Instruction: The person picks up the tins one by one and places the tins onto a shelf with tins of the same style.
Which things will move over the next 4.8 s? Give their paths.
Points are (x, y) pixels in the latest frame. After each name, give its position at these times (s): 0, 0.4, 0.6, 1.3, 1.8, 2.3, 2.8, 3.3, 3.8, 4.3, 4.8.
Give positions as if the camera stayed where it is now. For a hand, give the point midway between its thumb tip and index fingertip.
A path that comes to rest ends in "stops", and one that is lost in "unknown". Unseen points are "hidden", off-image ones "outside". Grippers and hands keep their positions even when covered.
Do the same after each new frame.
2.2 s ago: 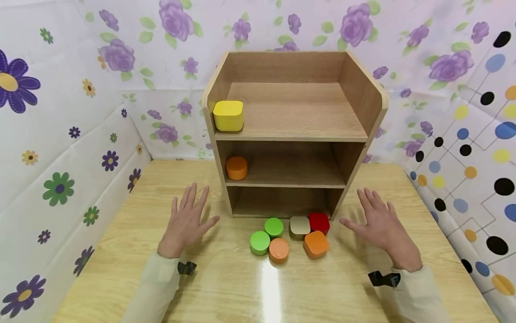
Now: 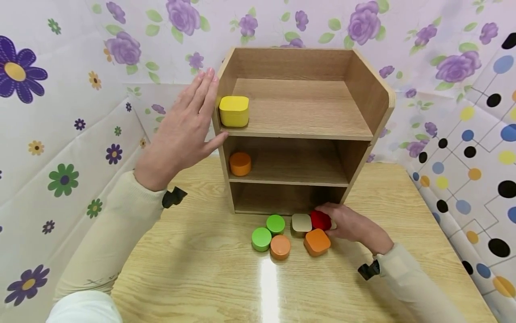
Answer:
red square tin: (320, 220) (320, 221) (322, 222) (332, 225) (336, 222) (324, 217) (305, 183) (287, 144) (278, 112) (268, 108) (266, 113)
right hand: (315, 220) (315, 220) (316, 221) (325, 223) (329, 220) (316, 215) (299, 181) (283, 145) (274, 111) (266, 107) (264, 110)

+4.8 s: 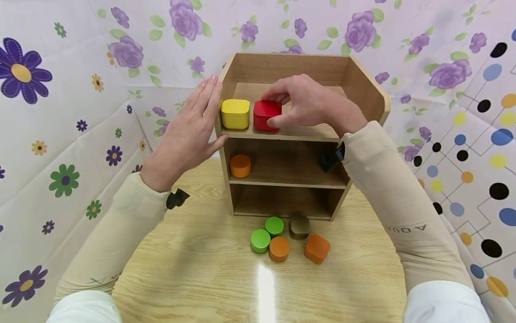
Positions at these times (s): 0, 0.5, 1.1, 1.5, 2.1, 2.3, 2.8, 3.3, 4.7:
orange square tin: (317, 249) (317, 249) (317, 249) (317, 249) (317, 249) (317, 249) (317, 249) (318, 249) (322, 227)
right hand: (264, 113) (267, 110) (287, 119) (301, 158) (320, 204) (321, 216) (315, 239) (313, 247) (317, 222)

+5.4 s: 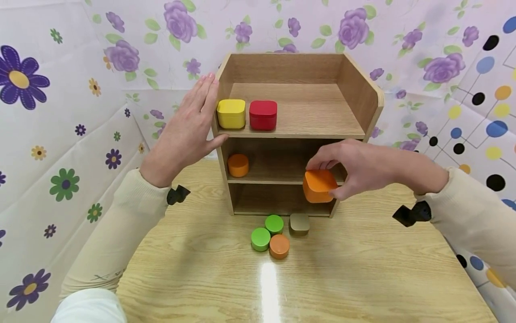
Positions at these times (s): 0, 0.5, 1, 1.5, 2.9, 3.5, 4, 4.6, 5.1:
orange square tin: (320, 186) (317, 158) (307, 128) (305, 107) (298, 115) stops
right hand: (316, 181) (312, 155) (303, 125) (300, 106) (300, 103) (313, 126) (308, 168) (302, 202) (299, 214)

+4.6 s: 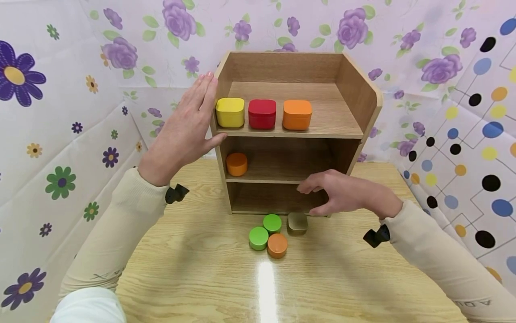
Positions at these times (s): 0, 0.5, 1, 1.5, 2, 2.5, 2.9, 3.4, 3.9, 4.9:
gold square tin: (297, 223) (297, 223) (297, 224) (299, 224) (302, 226) (308, 228) (316, 223) (329, 190) (338, 150) (337, 111)
right hand: (301, 201) (297, 213) (293, 219) (294, 223) (299, 225) (304, 228) (311, 222) (323, 188) (331, 151) (332, 110)

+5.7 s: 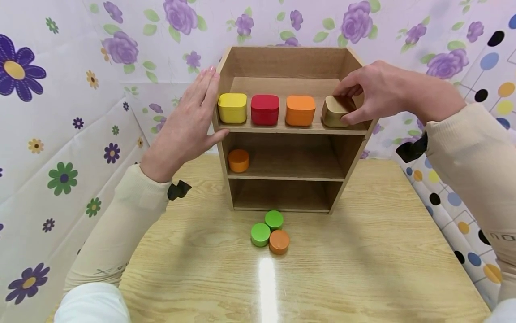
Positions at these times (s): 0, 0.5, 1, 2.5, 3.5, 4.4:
right hand: (333, 110) (333, 109) (334, 106) (284, 202) (274, 212) (270, 220)

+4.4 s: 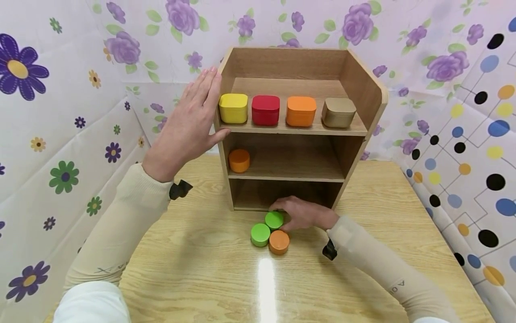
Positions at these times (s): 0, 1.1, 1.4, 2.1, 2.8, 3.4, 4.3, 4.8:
green round tin: (274, 221) (287, 218) (284, 215) (275, 189) (267, 166) (263, 163) stops
right hand: (270, 220) (283, 217) (282, 213) (273, 188) (265, 167) (261, 163) (272, 165) (279, 181)

